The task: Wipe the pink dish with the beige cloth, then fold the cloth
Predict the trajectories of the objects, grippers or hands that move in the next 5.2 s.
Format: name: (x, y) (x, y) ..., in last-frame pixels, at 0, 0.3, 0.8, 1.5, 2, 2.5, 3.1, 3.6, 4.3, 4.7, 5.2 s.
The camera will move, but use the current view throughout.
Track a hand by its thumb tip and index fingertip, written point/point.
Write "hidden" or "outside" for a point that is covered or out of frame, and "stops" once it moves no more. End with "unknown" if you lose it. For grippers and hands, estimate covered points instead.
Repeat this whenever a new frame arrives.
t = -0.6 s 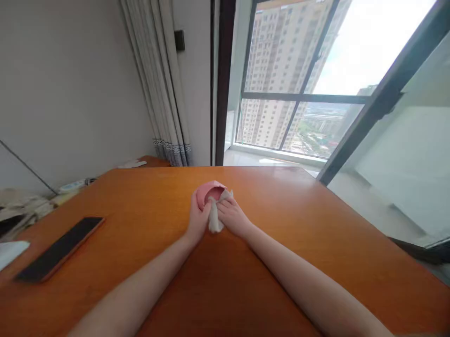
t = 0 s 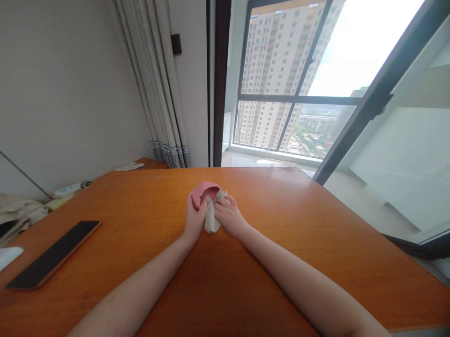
left hand: (206, 199)/(200, 192) (210, 201)/(195, 188) (211, 203)/(197, 188) (207, 203)/(196, 191) (211, 203)/(201, 192) (214, 205)/(202, 192) (211, 203)/(197, 190) stops

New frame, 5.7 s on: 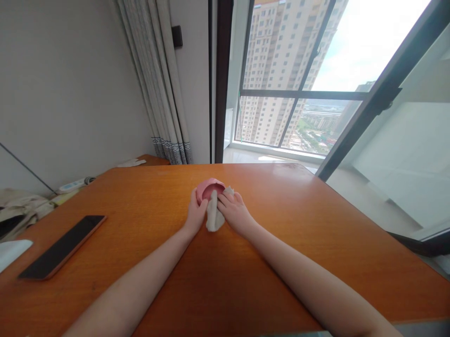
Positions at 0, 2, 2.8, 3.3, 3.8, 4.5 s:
pink dish: (210, 191) (212, 196) (213, 194) (219, 196) (217, 194) (217, 198)
beige cloth: (215, 213) (222, 206) (218, 209) (229, 211) (220, 212) (225, 216)
right hand: (219, 207)/(214, 203) (225, 210)/(218, 197) (223, 214)/(215, 201) (229, 206)/(226, 206) (223, 212)/(218, 207) (227, 210)/(223, 210)

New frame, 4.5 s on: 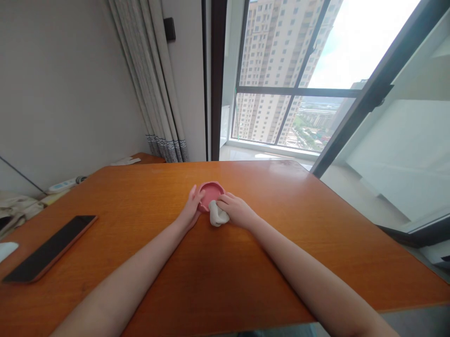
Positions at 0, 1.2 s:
beige cloth: (219, 213) (200, 215)
right hand: (220, 208)/(217, 207) (209, 213)/(204, 206)

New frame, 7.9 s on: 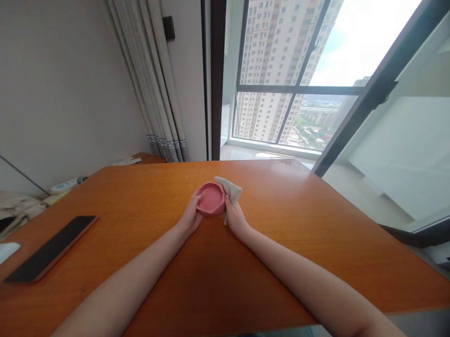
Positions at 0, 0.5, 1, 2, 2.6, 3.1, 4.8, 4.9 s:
pink dish: (210, 199) (213, 200) (211, 199) (210, 203) (207, 197) (200, 195) hidden (277, 191)
beige cloth: (231, 192) (231, 191) (231, 196) (225, 203) (219, 211) (221, 217) stops
left hand: (203, 194)/(205, 188) (208, 195)/(208, 192) (205, 195)/(204, 191) (200, 194)/(199, 195) (197, 194)/(197, 191) (189, 191)/(192, 187) (224, 215)/(229, 206) (219, 207)/(221, 199)
right hand: (226, 194)/(221, 185) (228, 193)/(223, 185) (227, 194)/(222, 188) (225, 193)/(221, 188) (222, 195)/(217, 194) (221, 197)/(220, 198) unknown

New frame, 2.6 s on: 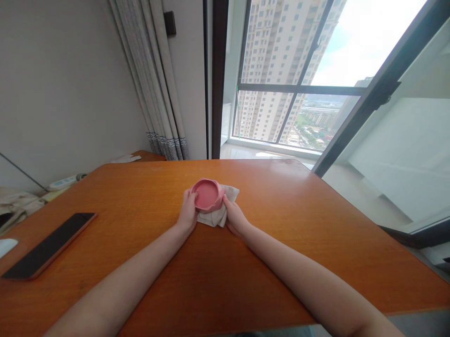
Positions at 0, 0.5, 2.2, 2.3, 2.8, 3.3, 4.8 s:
pink dish: (207, 196) (200, 193) hidden (279, 190) stops
beige cloth: (219, 210) (221, 216) (221, 219) (222, 219) (210, 207) (215, 215) (219, 207)
left hand: (197, 192)/(197, 190) (189, 189)/(192, 186) (224, 214)/(229, 205) (219, 206)/(221, 198) (171, 190)/(169, 187) (187, 202)/(184, 192) (185, 205)/(191, 197)

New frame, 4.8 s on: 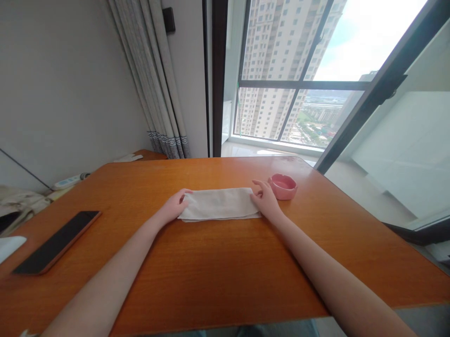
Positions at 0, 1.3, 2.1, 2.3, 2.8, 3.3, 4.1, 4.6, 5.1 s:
beige cloth: (220, 204) (220, 204) (214, 204) (216, 204) (208, 203) (210, 208) (275, 221) (309, 229) (309, 229)
left hand: (187, 202)/(192, 195) (190, 204)/(194, 201) (188, 200)/(182, 201) (191, 205)/(187, 207) (213, 213)/(216, 211) (201, 202)/(202, 201) (217, 224)/(222, 220) (222, 221)/(227, 216) (222, 217)/(228, 215)
right hand: (251, 194)/(250, 183) (254, 204)/(249, 201) (236, 203)/(242, 192) (237, 201)/(241, 193) (222, 219)/(218, 209) (235, 202)/(231, 200) (268, 232)/(257, 214) (267, 212)/(260, 206) (222, 213)/(210, 205)

